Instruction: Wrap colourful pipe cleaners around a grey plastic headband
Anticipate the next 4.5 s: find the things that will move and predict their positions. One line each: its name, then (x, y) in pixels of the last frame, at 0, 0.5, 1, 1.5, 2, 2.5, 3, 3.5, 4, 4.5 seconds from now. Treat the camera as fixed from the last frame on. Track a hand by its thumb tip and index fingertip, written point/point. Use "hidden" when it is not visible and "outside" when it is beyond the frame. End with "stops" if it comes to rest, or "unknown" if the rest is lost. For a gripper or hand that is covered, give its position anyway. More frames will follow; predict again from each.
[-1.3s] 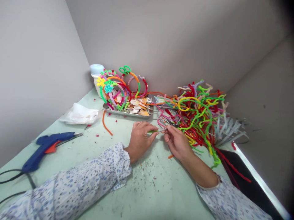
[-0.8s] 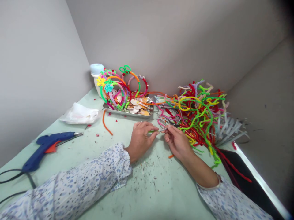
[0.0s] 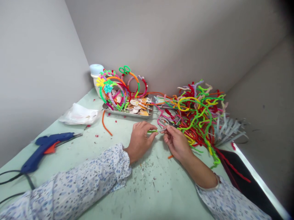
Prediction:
left hand: (157, 133)/(157, 130) (158, 133)/(157, 133) (157, 134)/(157, 135) (158, 133)/(158, 135) (157, 132)/(158, 137) (158, 137)/(159, 136) (158, 136)/(157, 135) (159, 135)/(157, 134) (159, 135)/(156, 135) (158, 135)/(156, 138)

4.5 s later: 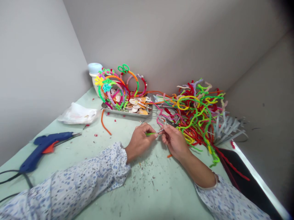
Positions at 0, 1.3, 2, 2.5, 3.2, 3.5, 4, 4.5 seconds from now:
thin grey headband: (155, 120) (155, 120) (155, 120) (155, 120) (156, 120) (156, 120) (161, 118) (157, 118)
lime green pipe cleaner: (151, 134) (151, 134) (150, 134) (151, 134) (153, 132) (153, 131) (158, 128) (158, 132)
left hand: (157, 134)/(155, 137) (156, 134)/(157, 135) (156, 133)/(157, 135) (154, 134)/(156, 136) (157, 134)/(156, 133) (156, 133)/(155, 129) (155, 130)/(157, 129) (142, 121)/(142, 117)
right hand: (165, 125)/(163, 130) (166, 124)/(165, 129) (166, 124)/(165, 129) (165, 125)/(164, 129) (166, 124)/(165, 128) (167, 123)/(166, 128) (175, 119)/(170, 123) (164, 127)/(164, 128)

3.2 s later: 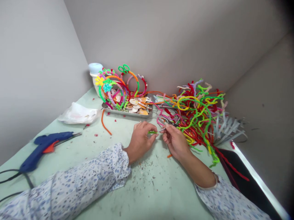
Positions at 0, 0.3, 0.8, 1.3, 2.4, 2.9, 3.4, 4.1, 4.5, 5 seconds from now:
thin grey headband: (156, 120) (156, 120) (161, 119) (158, 118) (162, 116) (162, 114) (161, 114) (161, 113) (155, 111) (156, 112)
lime green pipe cleaner: (153, 133) (153, 131) (158, 129) (158, 133) (158, 135) (161, 133) (159, 132) (157, 131) (152, 126) (153, 127)
left hand: (157, 134)/(156, 133) (156, 134)/(155, 129) (155, 130)/(157, 129) (142, 121)/(142, 117) (157, 137)/(160, 131) (156, 136)/(160, 130) (156, 135)/(159, 132) (156, 132)/(159, 129) (151, 128)/(154, 125) (152, 129)/(155, 126)
right hand: (166, 124)/(165, 129) (167, 124)/(166, 128) (175, 120)/(170, 123) (164, 127)/(164, 129) (162, 133)/(161, 132) (161, 136)/(160, 130) (163, 129)/(162, 129) (161, 130)/(159, 131) (170, 118)/(166, 117) (170, 118)/(170, 119)

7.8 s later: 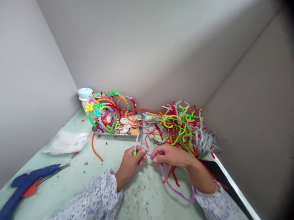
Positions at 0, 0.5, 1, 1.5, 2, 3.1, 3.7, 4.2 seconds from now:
thin grey headband: (139, 138) (138, 138) (137, 137) (136, 136) stops
lime green pipe cleaner: (135, 153) (135, 153) (133, 151) (132, 150) (132, 150) stops
purple pipe cleaner: (169, 184) (171, 181) (172, 173) (179, 167) (182, 168) (178, 159) (179, 155) (172, 167)
left hand: (146, 149)/(145, 154) (146, 149)/(143, 156) (143, 147)/(140, 154) (140, 145)/(141, 157) (142, 145)/(142, 156) (139, 142)/(141, 152) (139, 141)/(142, 145) (141, 143)/(144, 148)
right hand: (155, 161)/(153, 162) (155, 163)/(153, 164) (159, 167)/(153, 167) (169, 163)/(170, 168) (172, 164)/(171, 168) (183, 162)/(183, 167) (187, 157)/(191, 162) (180, 160)/(175, 157)

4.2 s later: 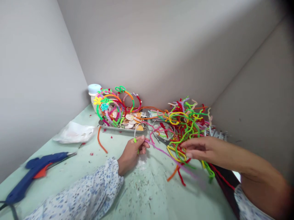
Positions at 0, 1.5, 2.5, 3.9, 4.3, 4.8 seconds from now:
lime green pipe cleaner: (135, 140) (137, 144) hidden (131, 148) stops
purple pipe cleaner: (177, 162) (166, 171) (172, 162) (140, 166) (144, 167) (144, 166)
left hand: (146, 136)/(148, 142) (152, 145)/(150, 143) (136, 133)/(133, 125) (154, 149)/(153, 155) (158, 151)/(157, 156) (158, 152)/(158, 157)
right hand: (186, 154)/(180, 152) (152, 145)/(151, 148) (164, 134)/(162, 135) (161, 135)/(158, 137) (161, 134)/(162, 139) (165, 132)/(162, 134)

